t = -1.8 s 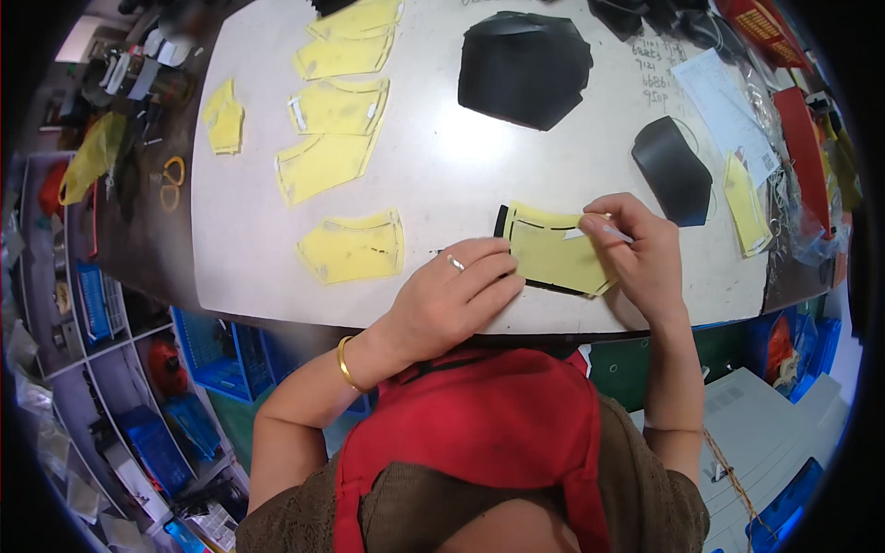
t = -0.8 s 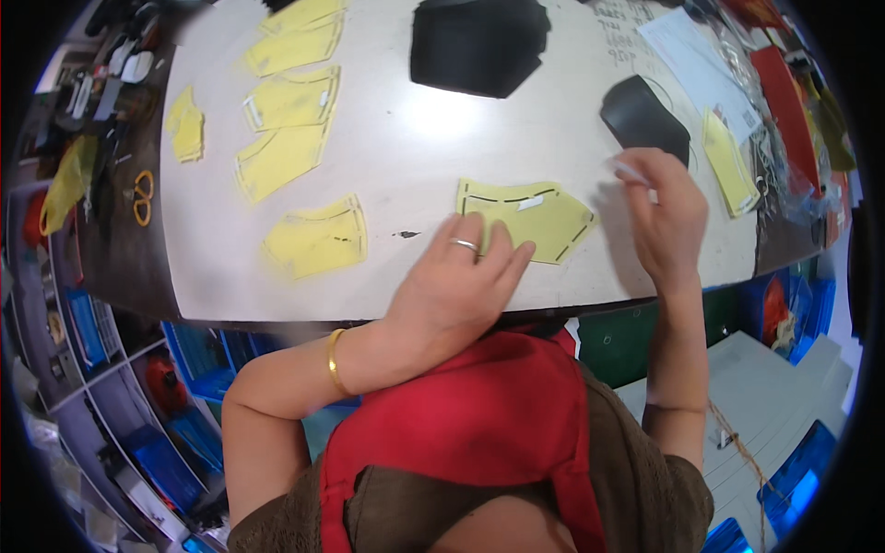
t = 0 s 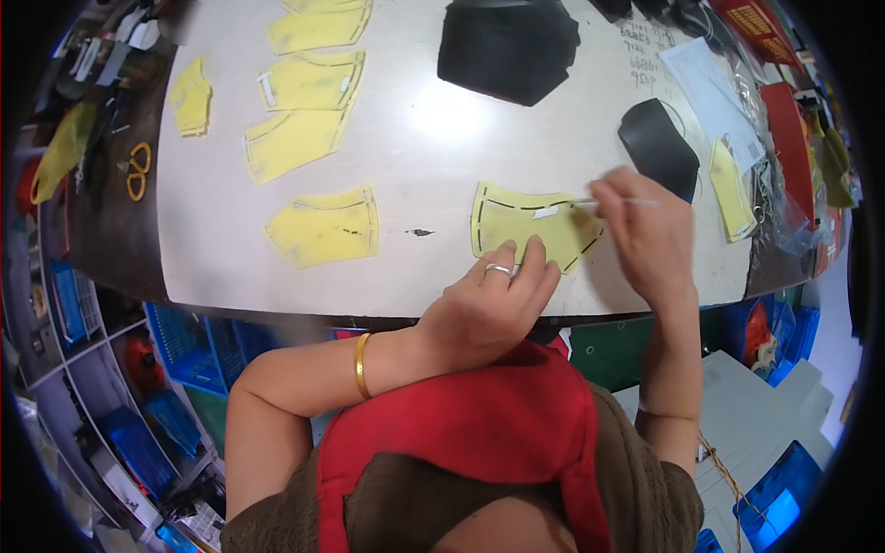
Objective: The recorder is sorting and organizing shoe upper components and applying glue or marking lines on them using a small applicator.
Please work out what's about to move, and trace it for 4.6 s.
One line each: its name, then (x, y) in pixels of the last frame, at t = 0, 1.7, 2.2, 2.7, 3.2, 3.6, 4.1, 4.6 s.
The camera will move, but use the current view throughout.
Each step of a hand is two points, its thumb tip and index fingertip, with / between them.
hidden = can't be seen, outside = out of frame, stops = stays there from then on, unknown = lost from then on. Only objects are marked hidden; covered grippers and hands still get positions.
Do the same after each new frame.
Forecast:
yellow slotted template: (534, 228) (561, 194) (681, 150) (533, 232) (524, 232) (531, 229) (507, 224) (517, 226)
thin silver marking pen: (614, 202) (610, 174) (735, 189) (593, 212) (562, 219) (604, 200) (576, 207) (572, 202)
black leather piece: hidden (506, 166) (659, 154) stops
black leather piece: (505, 58) (505, 58) (540, 203) (479, 202) hidden hidden hidden hidden
left hand: (524, 290)/(545, 262) (543, 248)/(552, 234) (477, 219)/(499, 200) (480, 278)/(492, 264) (480, 273)/(502, 249) (477, 269)/(514, 241) (514, 291)/(528, 259) (528, 288)/(544, 255)
right hand: (581, 191)/(596, 199) (584, 191)/(599, 172) (710, 169)/(706, 163) (563, 206)/(567, 198) (554, 207)/(559, 198) (576, 229)/(584, 207) (538, 202)/(536, 211) (547, 195)/(562, 200)

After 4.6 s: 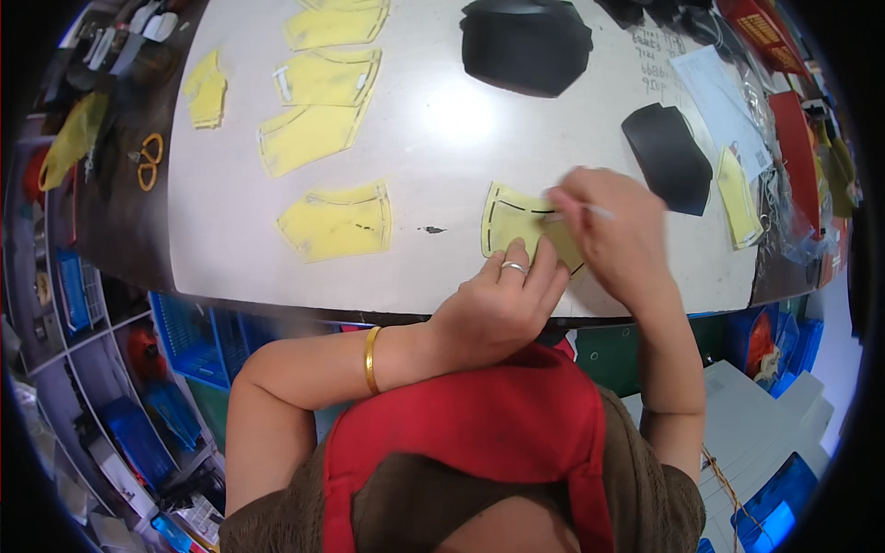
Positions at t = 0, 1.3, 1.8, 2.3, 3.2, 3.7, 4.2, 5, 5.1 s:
yellow slotted template: (528, 228) (533, 230) (673, 172) (537, 232) (534, 226) (498, 215) (531, 227) (531, 224) (643, 164)
thin silver marking pen: (584, 206) hidden (731, 211) (593, 217) (608, 206) (543, 220) (587, 212) (572, 206) (578, 204)
black leather piece: (524, 53) (524, 53) (541, 196) (481, 203) hidden hidden hidden (515, 192) (532, 187)
left hand: (537, 290)/(555, 257) (518, 274)/(538, 258) (499, 233)/(513, 217) (489, 272)/(502, 255) (487, 275)/(530, 245) (524, 299)/(538, 261) (531, 279)/(552, 245) (528, 261)/(550, 247) (528, 179)/(552, 152)
right hand: (559, 198)/(574, 203) (580, 207)/(580, 196) (720, 189)/(711, 185) (572, 205)/(575, 198) (586, 229)/(592, 202) (506, 228)/(516, 227) (570, 196)/(586, 204) (587, 208)/(587, 198) (683, 179)/(676, 178)

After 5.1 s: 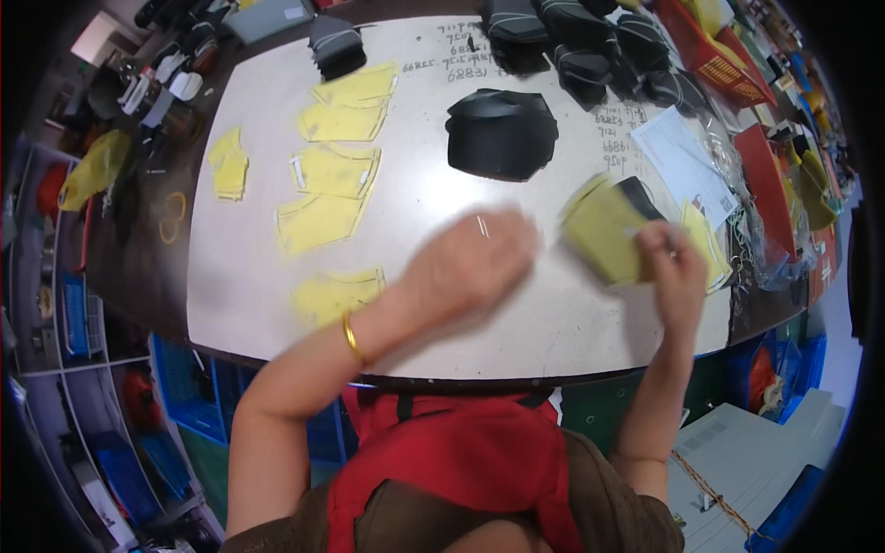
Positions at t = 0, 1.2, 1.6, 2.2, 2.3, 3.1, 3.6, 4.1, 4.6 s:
yellow slotted template: (606, 232) (516, 295) (518, 295) (503, 297) (516, 297) (553, 277) (646, 273) (503, 293) (497, 295)
thin silver marking pen: (548, 275) (590, 255) (634, 276) (530, 270) (561, 274) (609, 272) (563, 261) (516, 251) (499, 259)
black leather piece: (504, 264) (630, 219) (630, 219) (630, 219) (630, 219) (630, 219) hidden hidden hidden
black leather piece: (501, 141) (526, 324) hidden hidden hidden hidden (620, 219) stops
black leather piece: hidden (503, 130) (503, 130) (503, 130) (503, 130) (503, 130) (505, 287) (442, 282) hidden
left hand: (503, 257)/(521, 232) (470, 335)/(500, 309) (494, 353)/(521, 325) (511, 355)/(533, 327) (512, 354)/(535, 326) (517, 307)/(531, 297) (473, 331)/(491, 314) (463, 339)/(471, 324) (466, 334)/(475, 311)
right hand: (642, 239)/(637, 239) (561, 283)/(567, 262) (594, 252)/(600, 250) (500, 265)/(517, 264) (532, 269)/(548, 272) (600, 258)/(594, 251) (673, 254)/(663, 238) (502, 274)/(504, 257) (486, 276)/(489, 254)

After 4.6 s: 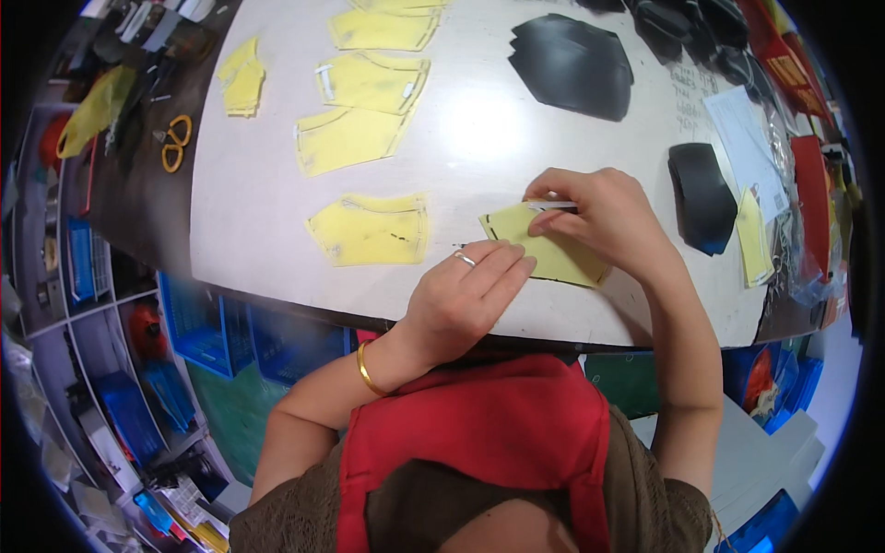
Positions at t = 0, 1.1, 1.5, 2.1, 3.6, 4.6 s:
yellow slotted template: (546, 246) (507, 224) (544, 238) (544, 239) (554, 250) (532, 245)
thin silver marking pen: (552, 205) (523, 227) (609, 191) (615, 336) (595, 246) (538, 208)
black leather piece: (573, 69) (573, 69) (573, 69) (573, 69) (572, 291) hidden
left hand: (507, 286)/(522, 261) (539, 320)/(557, 281) (552, 306)/(568, 272) (548, 296)/(566, 271) (514, 282)/(532, 263) (555, 321)/(566, 284)
right hand: (536, 223)/(540, 197) (501, 245)/(517, 242) (563, 189)/(566, 195) (599, 287)/(606, 287) (584, 237)/(584, 221) (511, 209)/(525, 201)

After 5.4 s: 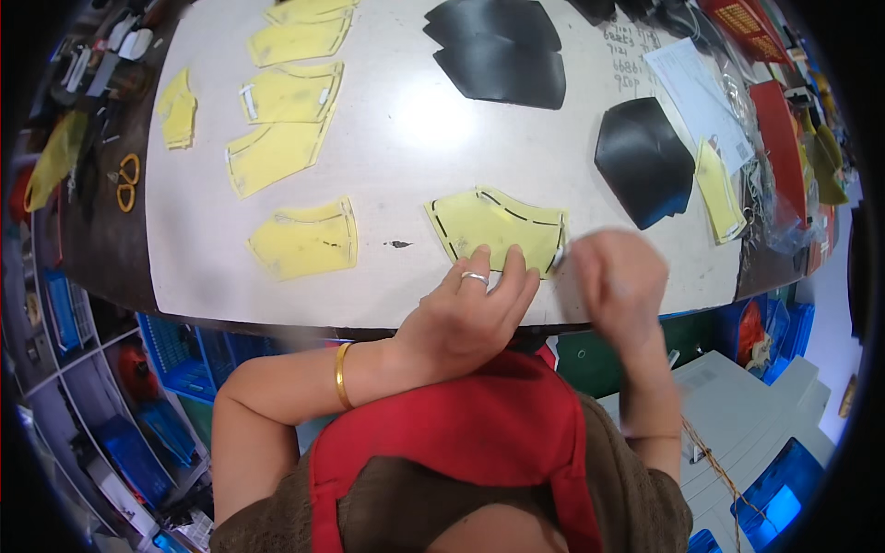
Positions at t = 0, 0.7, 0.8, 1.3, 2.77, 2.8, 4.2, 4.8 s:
yellow slotted template: (498, 229) (647, 155) (671, 159) (510, 238) (511, 237) (511, 236) (680, 156) (503, 228)
thin silver marking pen: (619, 185) (705, 188) (734, 203) (571, 225) (547, 171) (559, 172) hidden (559, 210)
black leather piece: hidden (626, 184) (637, 158) (637, 158) (637, 158) (637, 158) hidden hidden
black leather piece: (502, 75) (512, 76) (519, 125) (518, 287) hidden hidden (643, 156) (643, 156)
black leather piece: hidden (493, 27) (493, 27) (493, 27) (493, 27) (493, 27) (502, 46) (516, 268)
left hand: (503, 300)/(529, 271) (510, 161)/(516, 135) (496, 190)/(499, 166) (465, 277)/(480, 258) (510, 306)/(531, 275) (511, 307)/(533, 276) (494, 124)/(496, 98) (467, 272)/(477, 253)
right hand: (565, 254)/(576, 258) (691, 166)/(687, 166) (702, 178)/(696, 174) (542, 223)/(541, 213) (494, 177)/(507, 174) (513, 178)/(522, 177) (705, 186)/(703, 179) (540, 204)/(537, 192)

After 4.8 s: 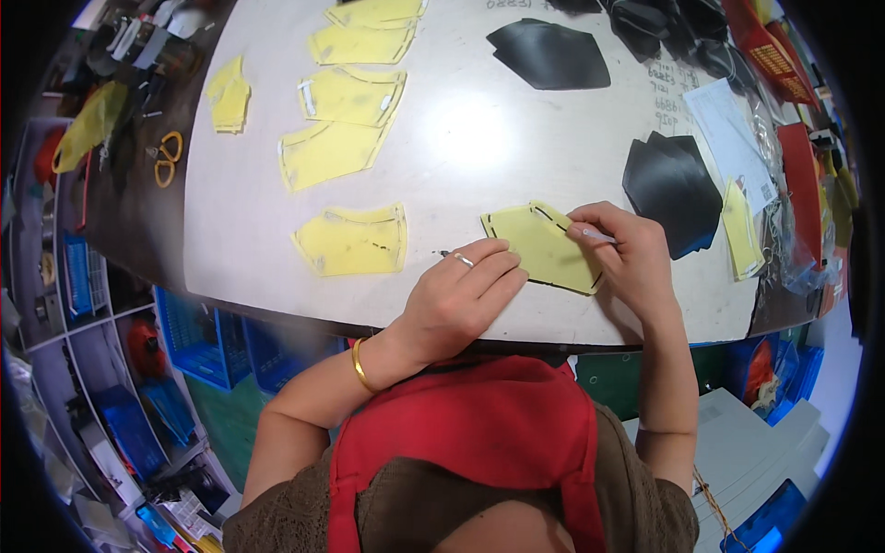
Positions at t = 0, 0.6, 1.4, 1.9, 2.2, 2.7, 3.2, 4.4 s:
yellow slotted template: (542, 247) (545, 245) (509, 227) (547, 245) (544, 245) (546, 244) (679, 204) (540, 252)
thin silver marking pen: (595, 235) (613, 222) (544, 237) (607, 198) (655, 242) (699, 247) (737, 253) (610, 240)
black leather piece: (553, 286) hidden hidden hidden hidden hidden (674, 191) (674, 191)
black leather piece: (550, 57) (550, 57) (550, 57) (550, 57) (550, 57) (550, 57) (556, 206) (572, 301)
left hand: (504, 286)/(516, 269) (509, 284)/(542, 260) (545, 322)/(559, 283) (550, 318)/(568, 284) (549, 311)/(566, 285) (535, 293)/(553, 280) (507, 240)/(523, 216) (504, 296)/(543, 272)
right hand: (577, 228)/(575, 217) (590, 244)/(597, 217) (513, 247)/(531, 245) (564, 196)/(570, 199) (614, 231)/(629, 235) (609, 223)/(609, 221) (716, 231)/(712, 224) (589, 257)/(599, 229)

